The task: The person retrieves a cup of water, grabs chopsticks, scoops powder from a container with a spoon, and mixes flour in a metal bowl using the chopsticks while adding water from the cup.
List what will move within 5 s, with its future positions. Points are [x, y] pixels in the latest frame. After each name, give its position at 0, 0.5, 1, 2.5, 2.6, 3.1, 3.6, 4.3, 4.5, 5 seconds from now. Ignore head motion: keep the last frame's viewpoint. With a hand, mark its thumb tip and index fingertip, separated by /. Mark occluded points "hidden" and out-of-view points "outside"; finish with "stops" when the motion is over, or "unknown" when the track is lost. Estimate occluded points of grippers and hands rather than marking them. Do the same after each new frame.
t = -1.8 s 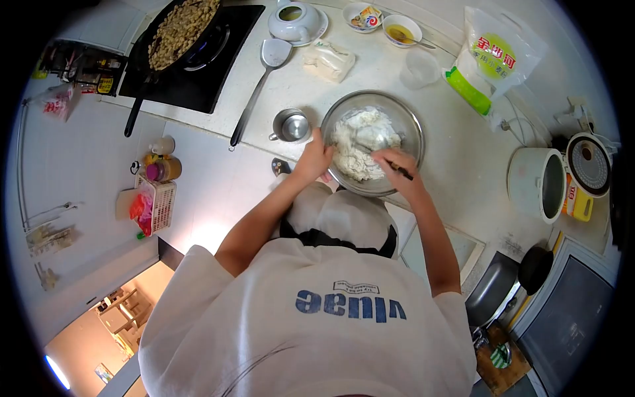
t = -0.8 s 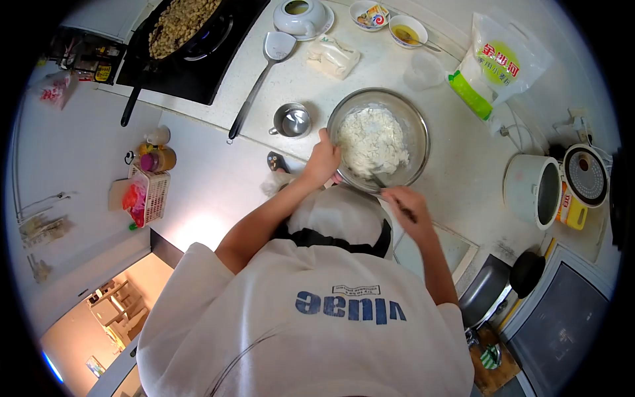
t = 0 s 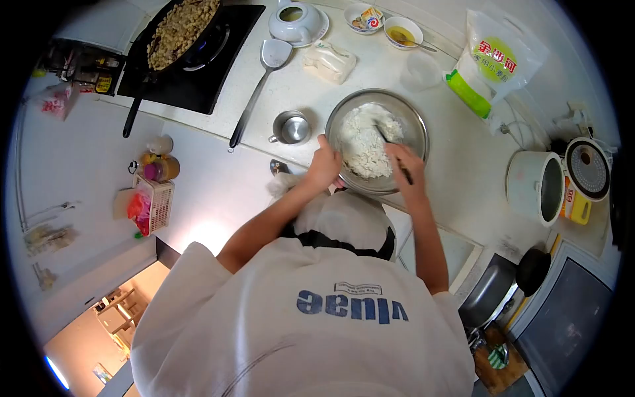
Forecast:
black chopsticks: [395, 155] [383, 159] [379, 167] [401, 177] [400, 177] [400, 163] [411, 191] [426, 185] [396, 148] [394, 148]
metal mixing bowl of flour: [377, 142] [377, 142] [377, 143] [362, 151] [362, 151] [362, 151] [362, 151] [366, 141] stops
left hand: [337, 154]/[328, 147] [337, 152]/[329, 147] [339, 152]/[329, 149] [291, 135]/[272, 147] [295, 135]/[278, 145] [277, 126]/[275, 136] [293, 142]/[261, 124] [332, 151]/[329, 140] stops
right hand: [392, 157]/[389, 151] [381, 158]/[379, 154] [373, 164]/[372, 160] [397, 172]/[396, 172] [396, 173]/[395, 172] [397, 159]/[396, 155] [405, 189]/[407, 187] [417, 181]/[417, 178] [390, 146]/[390, 142] [390, 148]/[389, 145]

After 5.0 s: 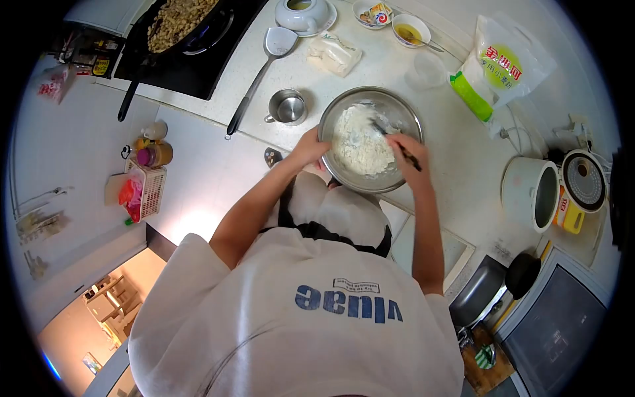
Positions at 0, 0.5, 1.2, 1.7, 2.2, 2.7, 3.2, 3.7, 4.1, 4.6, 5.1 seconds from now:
black chopsticks: [396, 145] [396, 152] [397, 179] [416, 164] [422, 173] [414, 191] [375, 173] [379, 150] [424, 170] [414, 196] [397, 199]
left hand: [333, 143]/[332, 133] [330, 138]/[329, 127] [334, 136]/[331, 129] [331, 137]/[332, 128] [333, 138]/[333, 132] [329, 138]/[331, 129] [331, 136]/[334, 125] [335, 136]/[337, 126] [335, 129]/[336, 118] [337, 130]/[338, 121] [333, 134]/[336, 123]
right hand: [392, 144]/[391, 141] [396, 150]/[396, 147] [397, 175]/[396, 171] [413, 160]/[413, 159] [419, 171]/[418, 169] [408, 187]/[406, 185] [375, 174]/[373, 169] [374, 148]/[374, 144] [421, 168]/[422, 165] [409, 194]/[409, 190] [391, 191]/[391, 189]

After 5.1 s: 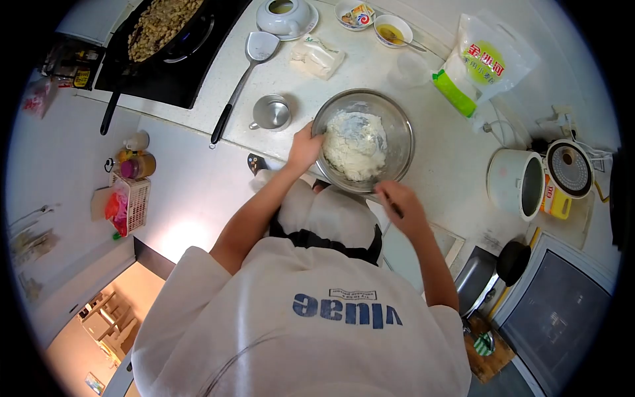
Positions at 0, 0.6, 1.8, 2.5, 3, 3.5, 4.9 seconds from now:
black chopsticks: [387, 199] [381, 180] [388, 201] [388, 201] [409, 179] [395, 168] [407, 198]
small metal cup with handle: [271, 113] [271, 113] [332, 98] [349, 95] [294, 95] [284, 105] [284, 105]
left hand: [319, 138]/[321, 126] [305, 154]/[290, 143] [324, 97]/[302, 107] [353, 96]/[327, 101] [279, 99]/[278, 112] [315, 152]/[298, 127] [318, 146]/[316, 133]
right hand: [381, 193]/[381, 190] [375, 178]/[377, 176] [383, 197]/[386, 196] [383, 198]/[385, 196] [408, 174]/[406, 173] [397, 165]/[396, 160] [402, 190]/[399, 185]

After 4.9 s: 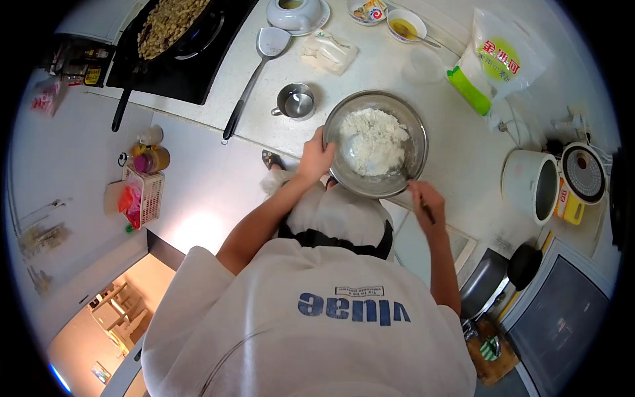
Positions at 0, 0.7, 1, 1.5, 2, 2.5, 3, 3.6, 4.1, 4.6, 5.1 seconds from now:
black chopsticks: [419, 198] [389, 208] [408, 152] [383, 163] [382, 185] [372, 201] [434, 208] [382, 203] [407, 166] [424, 185] [393, 200]
right hand: [414, 190]/[411, 185] [387, 208]/[383, 204] [404, 151]/[402, 148] [382, 161]/[377, 157] [379, 180]/[372, 179] [372, 200]/[369, 195] [433, 201]/[429, 200] [380, 201]/[375, 199] [405, 159]/[403, 158] [421, 177]/[419, 180] [387, 196]/[385, 193]

